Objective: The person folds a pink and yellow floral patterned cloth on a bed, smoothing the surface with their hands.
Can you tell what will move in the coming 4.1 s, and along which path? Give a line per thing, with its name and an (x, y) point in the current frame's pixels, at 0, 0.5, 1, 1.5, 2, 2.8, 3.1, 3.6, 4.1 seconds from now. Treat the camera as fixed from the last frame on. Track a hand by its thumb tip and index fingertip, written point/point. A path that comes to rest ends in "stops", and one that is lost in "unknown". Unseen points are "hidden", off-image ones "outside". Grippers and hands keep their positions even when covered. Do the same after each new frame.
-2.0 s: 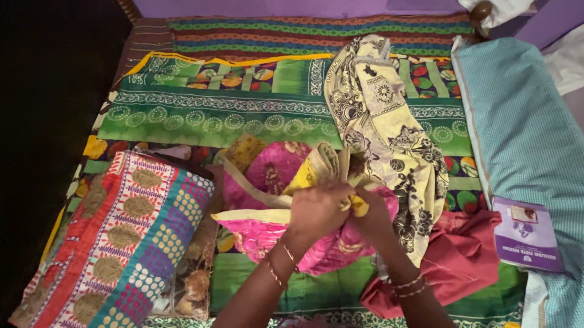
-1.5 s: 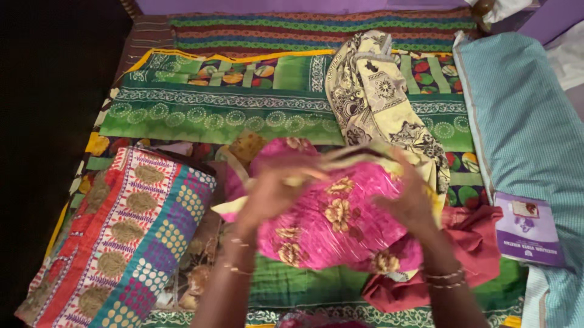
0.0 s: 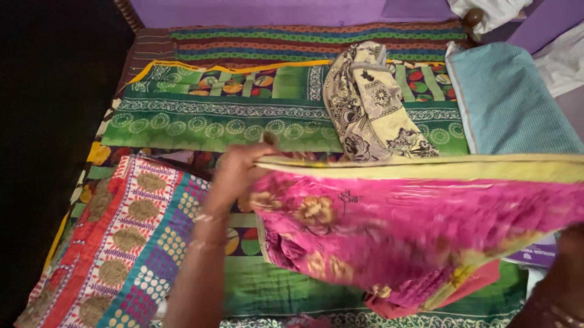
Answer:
pink and yellow floral cloth: (392, 219) (360, 203) (331, 232) (387, 217) (414, 230) (363, 230) (316, 191) (325, 224) (336, 229)
left hand: (270, 169)/(277, 160) (297, 161)/(290, 160) (355, 192)/(350, 178) (294, 176)/(299, 166) (268, 186)/(265, 180) outside/(8, 193) (108, 161)/(103, 168) (307, 184)/(301, 177) (327, 184)/(323, 179)
right hand: (539, 205)/(538, 195) (464, 153)/(476, 131) (351, 207)/(360, 196) (458, 198)/(469, 189) (533, 198)/(549, 193) (496, 89)/(510, 84) (474, 81)/(489, 75) (356, 166)/(355, 163) (336, 183)/(335, 173)

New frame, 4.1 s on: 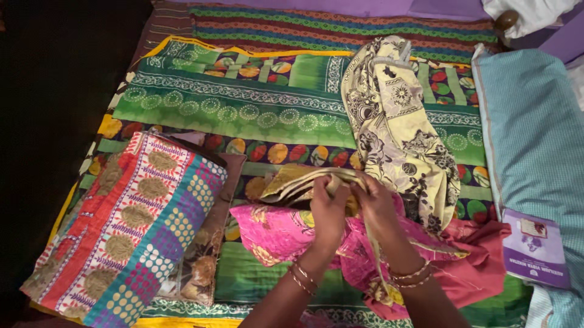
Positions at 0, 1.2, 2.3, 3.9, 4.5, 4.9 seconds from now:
pink and yellow floral cloth: (347, 232) (333, 190) (320, 165) (284, 171) (303, 226) (326, 246)
left hand: (342, 186)/(339, 181) (320, 97)/(313, 83) (239, 23)/outside (155, 70)/(132, 76) (296, 194)/(291, 137) (351, 229)/(342, 209)
right hand: (351, 186)/(351, 175) (334, 262)/(330, 251) (374, 205)/(369, 197) (385, 224)/(380, 220) (334, 221)/(334, 220) (346, 213)/(366, 206)

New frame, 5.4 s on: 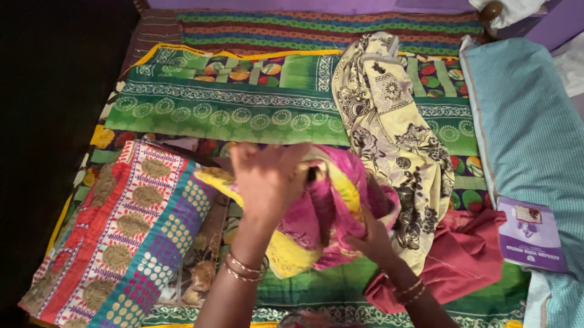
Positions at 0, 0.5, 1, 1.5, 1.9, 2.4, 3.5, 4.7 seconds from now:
pink and yellow floral cloth: (315, 205) (305, 210) (303, 210) (326, 201) (298, 202) (304, 209) (327, 203) (300, 217)
left hand: (298, 161)/(306, 147) (287, 167)/(290, 147) (285, 173)/(293, 153) (255, 175)/(259, 158) (267, 134)/(265, 126) (262, 164)/(266, 146) (324, 204)/(341, 190) (233, 187)/(220, 168)
right hand: (342, 240)/(359, 206) (330, 253)/(340, 240) (351, 208)/(362, 195) (462, 141)/(459, 141) (369, 234)/(372, 223) (392, 198)/(385, 195) (285, 177)/(297, 196) (381, 209)/(384, 200)

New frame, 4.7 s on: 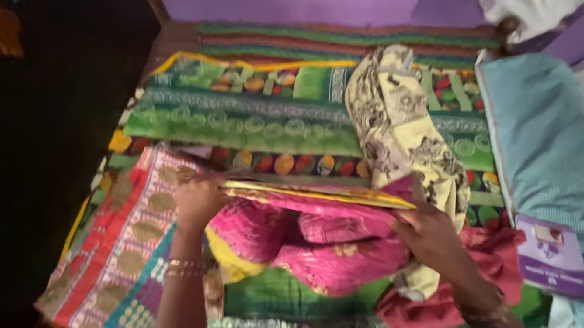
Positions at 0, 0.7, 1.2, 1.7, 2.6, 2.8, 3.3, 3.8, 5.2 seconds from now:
pink and yellow floral cloth: (310, 228) (319, 236) (321, 213) (315, 222) (321, 208) (317, 216) (315, 228) (333, 205) (358, 222)
left hand: (244, 195)/(232, 176) (312, 204)/(321, 181) (274, 178)/(284, 146) (304, 186)/(318, 154) (264, 185)/(279, 155) (271, 188)/(285, 159) (290, 205)/(307, 175) (246, 191)/(260, 164) (315, 213)/(306, 212)
right hand: (392, 222)/(396, 213) (359, 235)/(362, 220) (406, 207)/(405, 199) (326, 262)/(321, 235) (413, 182)/(411, 169) (394, 212)/(388, 202) (350, 236)/(358, 223) (433, 213)/(426, 196) (399, 202)/(388, 183)

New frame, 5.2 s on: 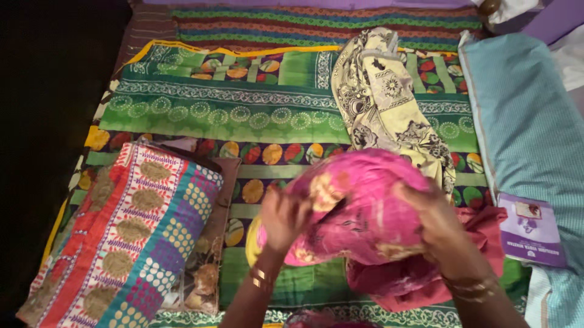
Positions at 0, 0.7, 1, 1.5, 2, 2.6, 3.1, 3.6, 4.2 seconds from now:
pink and yellow floral cloth: (351, 210) (423, 217) (386, 209) (390, 192) (368, 207) (334, 158) (335, 103) (310, 184) (304, 182)
left hand: (308, 202)/(298, 201) (274, 194)/(289, 191) (207, 200)/(227, 171) (217, 188)/(237, 167) (194, 184)/(199, 180) (205, 79)/(204, 88) (184, 155)/(193, 139) (252, 268)/(252, 267) (294, 211)/(285, 195)
right hand: (393, 189)/(381, 170) (574, 178)/(547, 168) outside/(562, 171) (575, 173)/(554, 168) (550, 169)/(530, 164) (487, 87)/(479, 90) (488, 137)/(478, 134) (386, 224)/(383, 225) (331, 204)/(335, 189)

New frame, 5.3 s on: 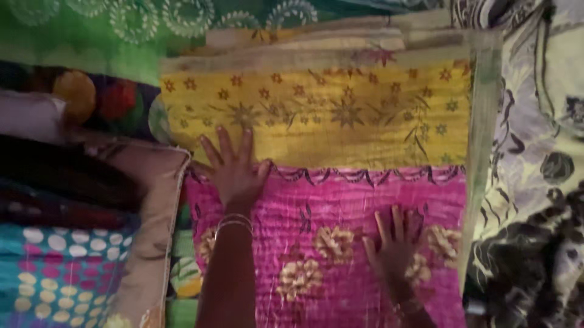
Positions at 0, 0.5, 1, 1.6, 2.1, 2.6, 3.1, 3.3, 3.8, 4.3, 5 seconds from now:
pink and yellow floral cloth: (328, 191) (328, 191) (328, 191) (328, 191) (328, 191) (328, 191) (328, 191) (328, 191) (328, 191) (331, 203) (344, 311)
left hand: (270, 162)/(247, 128) (269, 164)/(248, 133) (389, 204)/(392, 169) (283, 179)/(260, 149) (275, 184)/(257, 157) (264, 183)/(246, 157) (271, 192)/(253, 165) (283, 226)/(266, 198) outside/(308, 315) outside outside
right hand: (362, 233)/(377, 212) (410, 136)/(429, 104) (412, 138)/(429, 110) (416, 136)/(432, 112) (383, 149)/(399, 127) (398, 229)/(421, 204) (396, 228)/(417, 204) (396, 230)/(412, 205) outside/(380, 313) outside/(403, 325) (434, 314)/(413, 288)

